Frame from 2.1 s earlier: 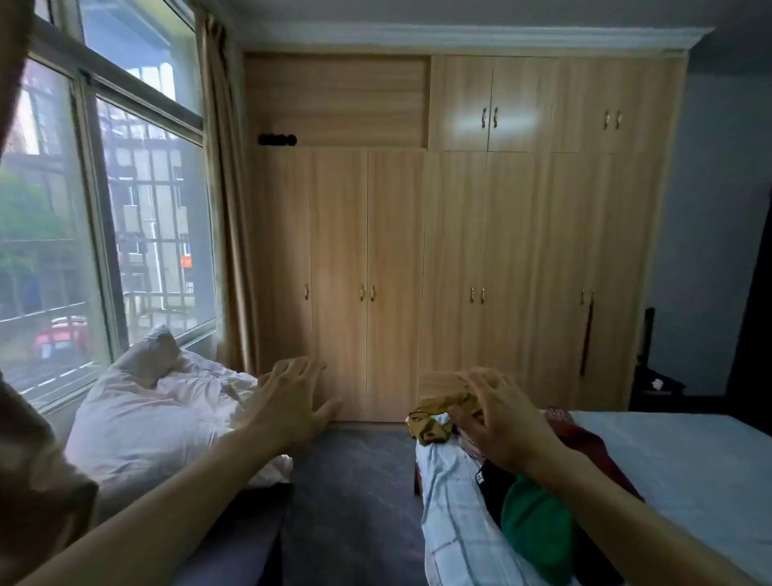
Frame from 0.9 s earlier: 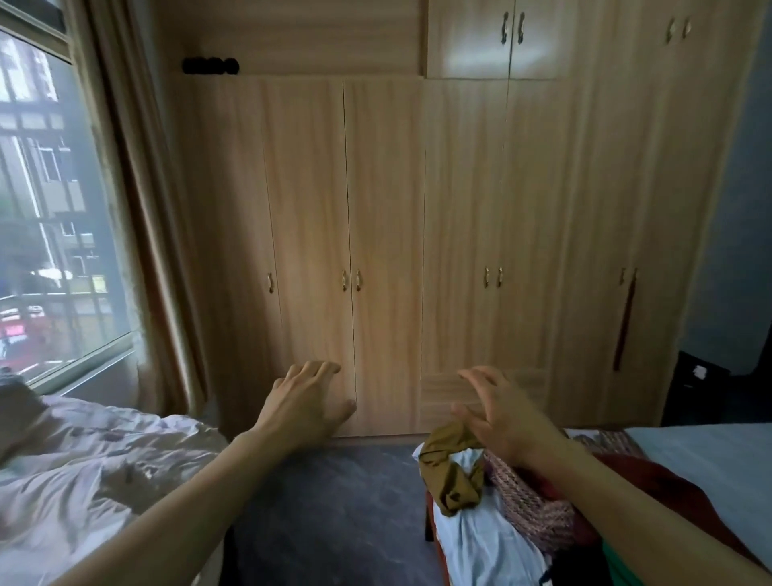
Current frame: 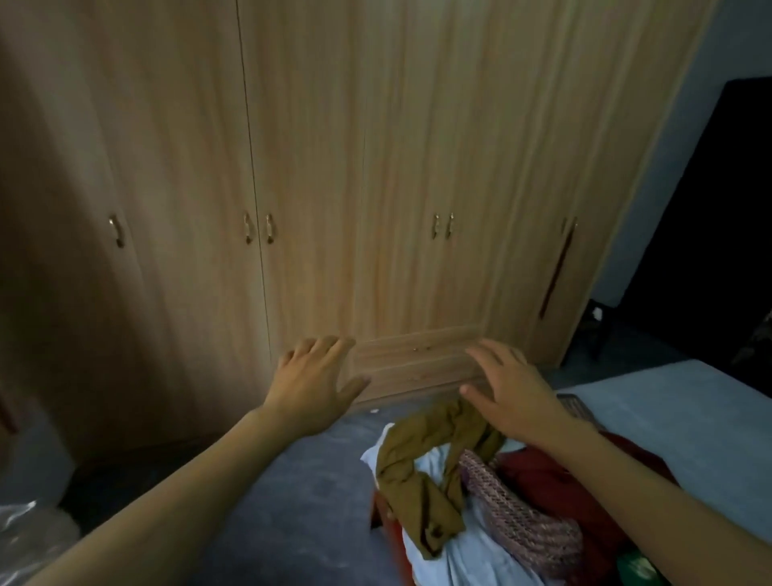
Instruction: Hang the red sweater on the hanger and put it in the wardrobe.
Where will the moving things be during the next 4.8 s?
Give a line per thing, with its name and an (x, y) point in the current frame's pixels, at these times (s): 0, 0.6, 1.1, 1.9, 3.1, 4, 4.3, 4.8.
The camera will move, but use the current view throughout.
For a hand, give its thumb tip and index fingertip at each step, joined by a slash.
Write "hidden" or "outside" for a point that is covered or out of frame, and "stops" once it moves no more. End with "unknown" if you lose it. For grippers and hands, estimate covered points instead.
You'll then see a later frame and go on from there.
red sweater with black dashes: (573, 495) (573, 495) (573, 495) (573, 495) (603, 501) (621, 496) (636, 477) (651, 404)
orange wire hanger: hidden hidden (590, 512) (590, 512) (590, 512) (677, 517) (705, 485) (766, 381)
left hand: (369, 374)/(353, 340) (461, 333)/(457, 309) (551, 355)/(554, 338) (578, 394)/(591, 386) (575, 430)/(590, 428) (641, 423)/(652, 428) (648, 390)/(658, 392) (647, 303)/(658, 301)
right hand: (462, 384)/(468, 345) (504, 344)/(516, 324) (607, 379)/(629, 372) (602, 421)/(626, 426) (559, 457)/(574, 455) (656, 486)/(666, 469) (695, 467)/(702, 454) (749, 392)/(744, 377)

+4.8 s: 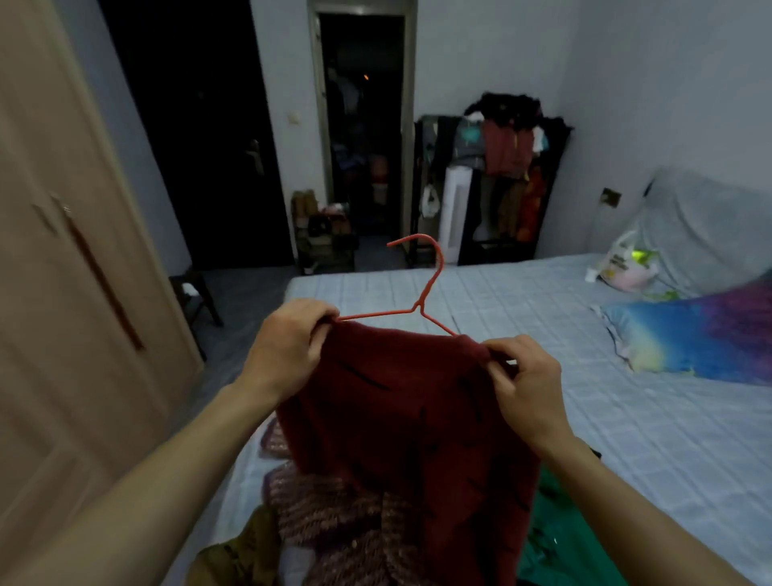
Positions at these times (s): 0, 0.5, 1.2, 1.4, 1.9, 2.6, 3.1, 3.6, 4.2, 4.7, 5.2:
red sweater with black dashes: (416, 435) (381, 482) (299, 507) (278, 520) (240, 560) outside outside outside outside outside outside
orange wire hanger: (420, 306) (331, 129) (253, 176) (265, 189) (275, 207) (299, 238) (263, 288) (275, 273) (284, 280) (302, 272) (240, 331)
left hand: (323, 326)/(333, 315) (150, 170)/(174, 138) outside outside outside outside outside outside outside outside outside
right hand: (490, 362)/(481, 352) (489, 210)/(489, 189) (405, 223)/(395, 195) (407, 233)/(397, 204) (388, 277)/(374, 252) (409, 303)/(388, 291) (397, 352)/(380, 341) (401, 342)/(392, 320) (412, 352)/(399, 329) (415, 350)/(403, 336) (358, 393)/(343, 386)

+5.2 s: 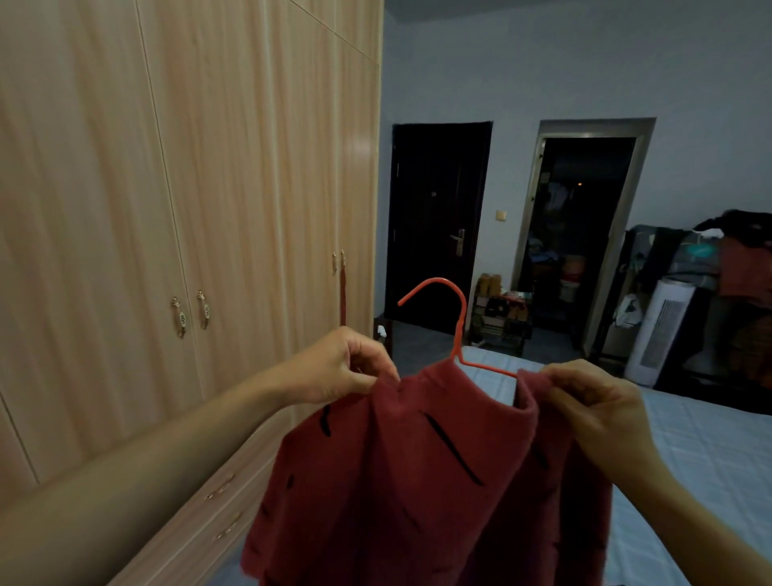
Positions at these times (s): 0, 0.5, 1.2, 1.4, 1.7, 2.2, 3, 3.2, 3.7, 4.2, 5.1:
red sweater with black dashes: (440, 495) (448, 479) (418, 462) (409, 460) (398, 463) (422, 474) (329, 468) (297, 465) (211, 453) outside outside
orange wire hanger: (457, 354) (453, 332) (429, 312) (419, 309) (414, 318) (434, 325) (349, 335) (336, 314) (222, 303) outside outside
left hand: (395, 387)/(397, 383) (393, 387)/(386, 370) (367, 334)/(367, 335) (360, 331)/(363, 334) (353, 342)/(358, 348) (367, 363)/(376, 365) (278, 376)/(284, 377) (215, 374)/(212, 379) (110, 357)/(111, 361) outside unknown
right hand: (538, 390)/(533, 380) (534, 372)/(533, 359) (519, 382)/(513, 369) (522, 374)/(514, 364) (526, 372)/(517, 367) (475, 344)/(463, 345) (403, 362)/(401, 368) (387, 342)/(381, 347) (277, 328)/(277, 337) outside outside

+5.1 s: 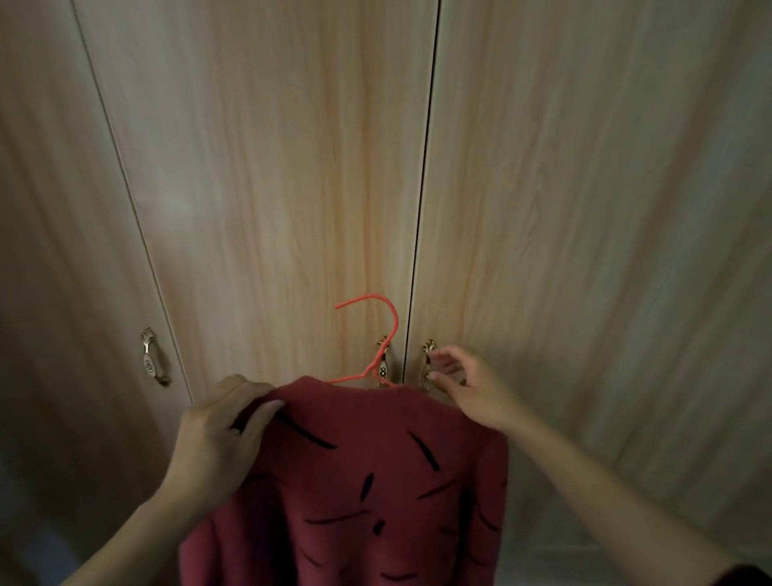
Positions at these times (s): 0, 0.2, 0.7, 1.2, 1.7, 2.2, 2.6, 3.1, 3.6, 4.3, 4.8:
red sweater with black dashes: (356, 501) (360, 457) (319, 469) outside outside outside outside outside outside (481, 445) (498, 423)
orange wire hanger: (374, 367) (373, 355) (362, 373) (408, 474) outside outside outside outside (591, 462) (530, 356) (513, 329)
wooden wardrobe door, right-hinged: (549, 314) (534, 308) (536, 323) (610, 391) outside outside outside outside stops
wooden wardrobe door, left-hinged: (283, 290) (283, 290) (283, 290) (283, 290) (283, 290) (283, 290) (283, 290) (283, 290) (283, 290) (278, 220) (266, 220)
left hand: (277, 396)/(274, 396) (286, 373)/(284, 376) (272, 379)/(272, 380) (300, 442)/(309, 433) (501, 514)/(502, 496) (670, 582)/(658, 562) (648, 557)/(613, 526) (584, 514)/(589, 497) (443, 451)/(451, 435) (422, 290)/(420, 269) (415, 284)/(419, 261)
right hand: (429, 376)/(425, 360) (421, 358)/(420, 339) (403, 391)/(398, 339) (502, 523)/(498, 475) outside outside outside outside (678, 558)/(696, 563) (588, 411)/(600, 410) (570, 372)/(580, 370)

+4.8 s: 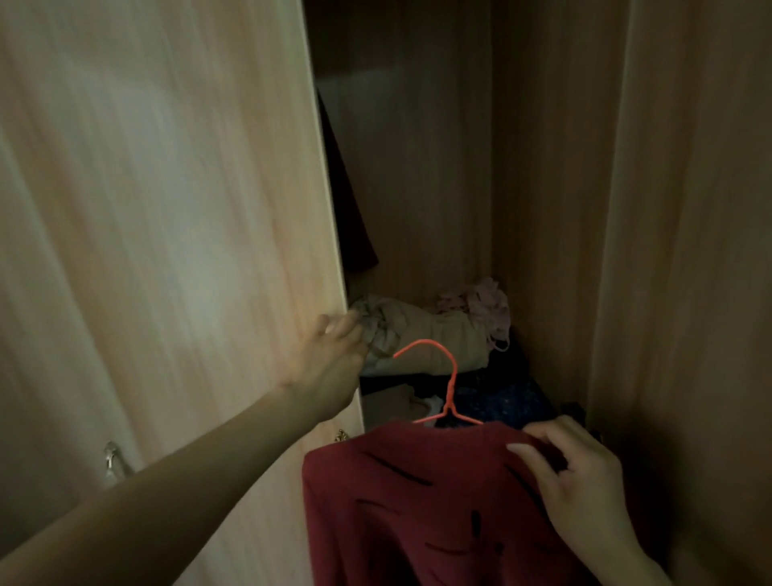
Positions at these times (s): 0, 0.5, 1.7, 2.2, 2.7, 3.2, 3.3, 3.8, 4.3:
red sweater with black dashes: (440, 520) outside outside outside outside (299, 574) (335, 504) (441, 231) (428, 186)
orange wire hanger: (449, 407) (436, 448) outside outside outside (272, 334) (323, 242) outside outside
wooden wardrobe door, left-hinged: (205, 326) (124, 392) outside outside outside outside outside outside hidden
left hand: (353, 368)/(358, 343) (270, 470)/(294, 440) outside outside outside (30, 465)/(63, 434) (108, 357)/(131, 341) (285, 80)/(284, 74) (333, 69)/(332, 63)
right hand: (513, 448)/(519, 446) (522, 534)/(535, 527) outside outside outside (397, 412)/(421, 379) (449, 318)/(472, 277) (577, 62)/(591, 37) (524, 37)/(535, 29)

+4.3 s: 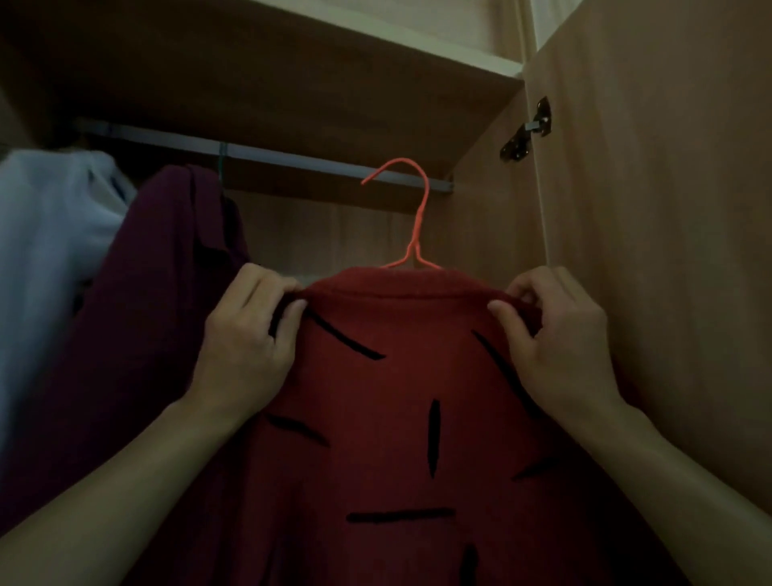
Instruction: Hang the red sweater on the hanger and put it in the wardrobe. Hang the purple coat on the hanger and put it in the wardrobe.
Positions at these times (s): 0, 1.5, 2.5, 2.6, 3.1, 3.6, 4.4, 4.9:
red sweater with black dashes: (404, 453) (423, 271) (447, 362) stops
orange wire hanger: (414, 248) (431, 191) (452, 212) (452, 212) (452, 212) (452, 212) hidden hidden
left hand: (293, 295)/(294, 289) (390, 224)/(394, 226) (448, 262)/(437, 251) (446, 270)/(436, 258) (449, 332)/(435, 314) (442, 352)/(431, 336) (547, 563)/(538, 454) unknown
right hand: (496, 303)/(509, 301) (459, 187)/(457, 187) (461, 271)/(466, 227) (460, 275)/(464, 232) (467, 363)/(467, 314) (473, 396)/(477, 345) outside/(689, 495) unknown

